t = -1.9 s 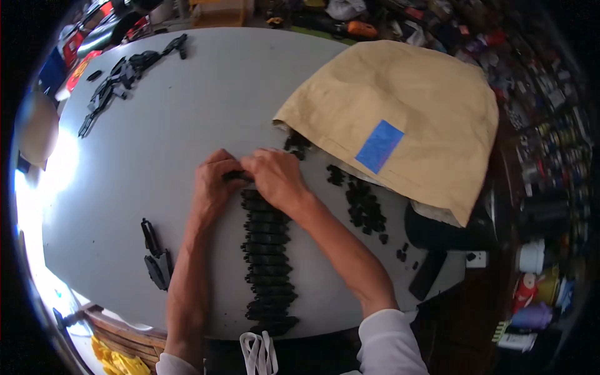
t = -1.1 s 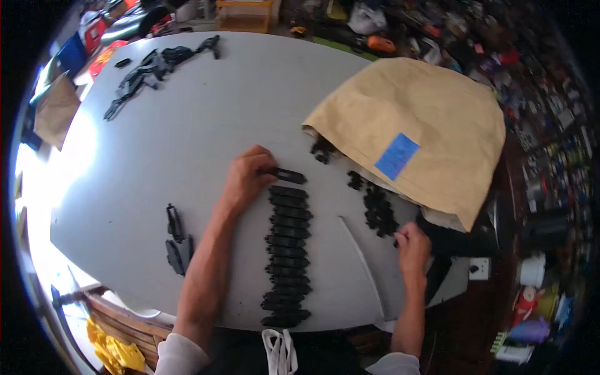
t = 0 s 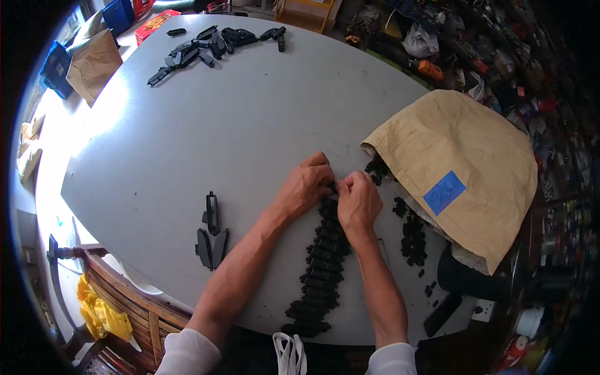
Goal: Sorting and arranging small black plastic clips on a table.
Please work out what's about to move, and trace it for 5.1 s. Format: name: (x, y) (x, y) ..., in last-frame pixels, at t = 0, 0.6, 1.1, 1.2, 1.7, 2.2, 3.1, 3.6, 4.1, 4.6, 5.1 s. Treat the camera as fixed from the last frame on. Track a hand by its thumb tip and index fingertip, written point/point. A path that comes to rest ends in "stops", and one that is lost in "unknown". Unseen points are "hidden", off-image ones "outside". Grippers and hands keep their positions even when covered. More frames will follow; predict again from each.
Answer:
long black plastic clip: (332, 187) (333, 188) (341, 196) stops
long black plastic clip: (203, 248) (203, 248) (249, 211) (258, 203) (305, 167) (326, 167) (328, 176) (333, 179) stops
small black plastic insert: hidden hidden hidden hidden hidden hidden hidden hidden (374, 177) (363, 175) (355, 178)
left hand: (325, 193)/(328, 181) (328, 191)/(327, 181) (234, 227)/(220, 221) (220, 248)/(210, 238) (298, 178)/(295, 160) (310, 175)/(318, 155) (326, 185)/(328, 170) stops
right hand: (340, 181)/(349, 187) (342, 180)/(346, 180) (353, 195)/(361, 193) (374, 204)/(381, 203) (418, 272)/(423, 270) (412, 262)/(412, 256) (334, 173)/(342, 177) (337, 175)/(349, 176) (379, 179)/(382, 177) (365, 176)/(366, 170) (354, 182)/(354, 173)

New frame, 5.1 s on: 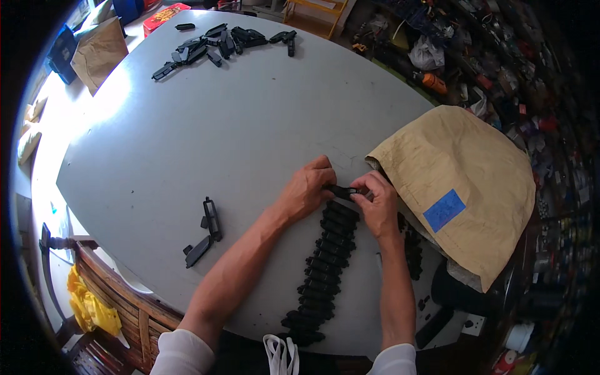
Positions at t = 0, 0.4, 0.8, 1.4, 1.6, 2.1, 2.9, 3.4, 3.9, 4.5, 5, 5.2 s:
long black plastic clip: (212, 218) (212, 218) (212, 218) (212, 218) (217, 222) (327, 159) (356, 157) (342, 176) (339, 177) (339, 181) (337, 179) (334, 180)
small black plastic insert: hidden hidden hidden hidden hidden (367, 182) (372, 159) (357, 171) (353, 179) hidden hidden hidden
left hand: (330, 197)/(328, 185) (329, 197)/(331, 185) (330, 195)/(332, 185) (216, 199)/(236, 195) (212, 205)/(224, 206) (313, 167)/(320, 159) (353, 163)/(358, 156) (328, 176)/(331, 164) (331, 183)/(334, 168) (329, 185)/(333, 171) (323, 182)/(328, 167) (322, 181)/(324, 166)
right hand: (357, 195)/(358, 186) (356, 194)/(359, 187) (354, 192)/(359, 188) (350, 194)/(355, 193) (379, 185)/(380, 183) (371, 180)/(374, 177) (358, 177)/(358, 169) (357, 177)/(359, 167) (351, 180)/(352, 174) (350, 180)/(354, 176) (353, 178)/(357, 177) (400, 244)/(402, 245)

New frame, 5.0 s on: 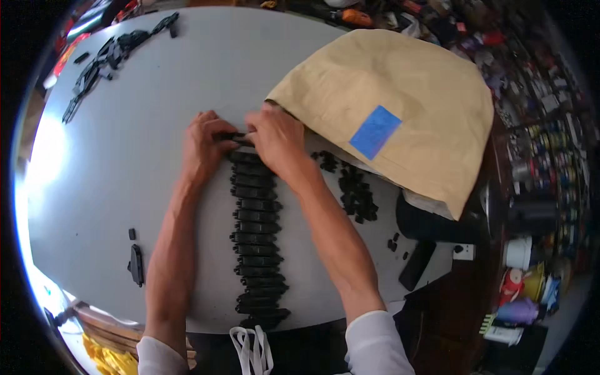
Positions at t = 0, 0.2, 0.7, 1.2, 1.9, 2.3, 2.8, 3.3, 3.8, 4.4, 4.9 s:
long black plastic clip: (236, 139) (236, 141) (242, 137) (238, 139) (243, 141) (250, 139) (250, 139) (230, 143) (235, 144) stops
long black plastic clip: (137, 265) (137, 265) (137, 265) (137, 265) (137, 265) (137, 265) (137, 265) (142, 260) (147, 255) (164, 293) (218, 319)
row of black plastic clips: (256, 240) (256, 240) (256, 240) (256, 240) (256, 240) (256, 240) (256, 240) (256, 240) (256, 240) (255, 231) (252, 223)
left hand: (231, 146)/(230, 130) (230, 146)/(227, 130) (233, 146)/(232, 128) (238, 149)/(234, 132) (240, 147)/(236, 132) (241, 146)/(238, 131) (241, 146)/(237, 131) (158, 162)/(155, 151) (152, 262)/(141, 259) (176, 291)/(147, 265) (216, 320)/(203, 307)
right hand: (257, 130)/(262, 128) (336, 186)/(339, 187) (365, 218)/(366, 210) (253, 127)/(255, 128) (249, 134)/(259, 135) (256, 133)/(262, 133) (254, 135)/(264, 130) (238, 127)/(243, 123) (149, 220)/(145, 215) (245, 315)/(245, 313) (237, 293)/(238, 292)

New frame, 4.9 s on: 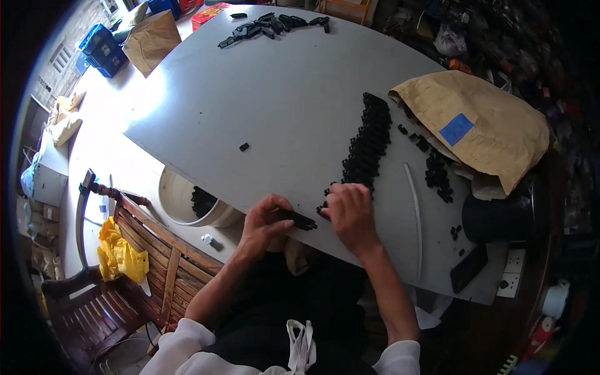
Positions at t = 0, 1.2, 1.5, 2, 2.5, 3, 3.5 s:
long black plastic clip: (297, 219) (324, 236) (325, 236) (326, 236) (313, 237) stops
left hand: (293, 222)/(289, 206) (308, 242)/(313, 229) (308, 241)/(314, 226) (311, 244)/(314, 228) (314, 242)/(314, 229) (312, 242)/(313, 231) (306, 244)/(310, 232)
right hand: (326, 207)/(331, 201) (346, 248)/(347, 244) (341, 243)/(340, 239) (346, 241)/(347, 233) (321, 230)/(324, 234) stops

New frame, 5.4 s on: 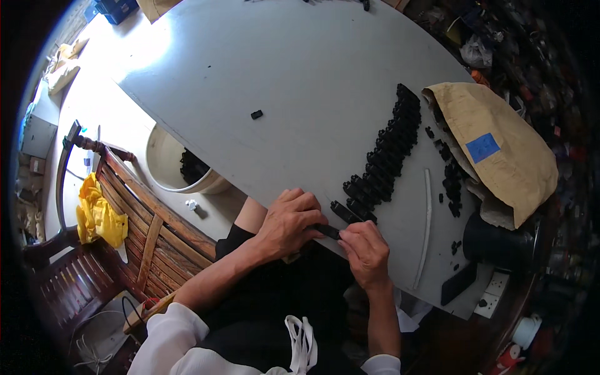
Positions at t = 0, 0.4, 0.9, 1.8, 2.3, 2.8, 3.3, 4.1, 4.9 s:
long black plastic clip: (408, 94) (408, 94) (408, 94) (408, 94) (408, 94) (408, 94) (408, 94) (408, 94) (390, 216)
row of black plastic clips: (385, 159) (385, 159) (385, 159) (385, 159) (383, 164) (362, 166) (320, 152) (304, 143) (304, 143)
long light gray rod: (428, 228) (428, 228) (428, 228) (428, 228) (428, 228) (428, 228) (428, 228) (424, 210) (407, 227)
left hand: (318, 238)/(324, 222) (318, 239)/(324, 224) (318, 237)/(322, 224) (318, 232)/(324, 223) (353, 253)/(378, 228) (311, 219)/(329, 206) (248, 159)/(267, 151) (358, 194)/(357, 183) (377, 220)/(382, 214)
right hand: (342, 239)/(343, 234) (343, 237)/(343, 234) (342, 240)/(341, 235) (345, 233)/(345, 239) (397, 99)/(402, 80) (400, 116)/(411, 106) (392, 145)/(418, 149) (421, 226)/(426, 226) (406, 247)/(407, 245)

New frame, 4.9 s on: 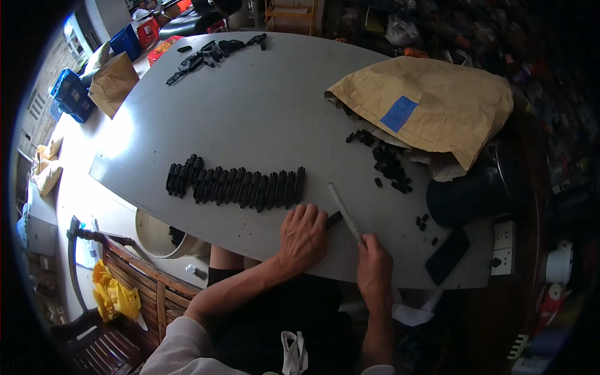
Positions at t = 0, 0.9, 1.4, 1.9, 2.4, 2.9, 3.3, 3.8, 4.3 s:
long black plastic clip: (291, 188) (291, 188) (291, 188) (291, 188) (291, 188) (291, 188) (292, 177) (305, 212) (307, 211)
long black plastic clip: (300, 186) (300, 186) (300, 186) (310, 175) (327, 212) (329, 214) (339, 225) stops
long black plastic clip: (332, 220) (337, 223) (353, 222) stops
long light gray rod: (352, 224) (377, 212) (371, 218) (359, 220) (350, 223) (357, 209) (356, 209) (324, 220) (336, 212)
left hand: (319, 228)/(321, 221) (325, 237)/(328, 230) (350, 230)/(344, 215) (308, 192)/(312, 183) (316, 227)/(319, 216) (318, 226)/(319, 221) (306, 205)/(300, 180) (299, 231)/(305, 213) (301, 230)/(307, 213)
right hand: (361, 243)/(363, 240) (379, 240)/(382, 241) (375, 242)/(376, 244) (367, 243)/(370, 247) (358, 245)/(361, 248) (365, 236)/(366, 237) (367, 234)/(368, 237) (335, 240)/(341, 246) (345, 240)/(348, 241)

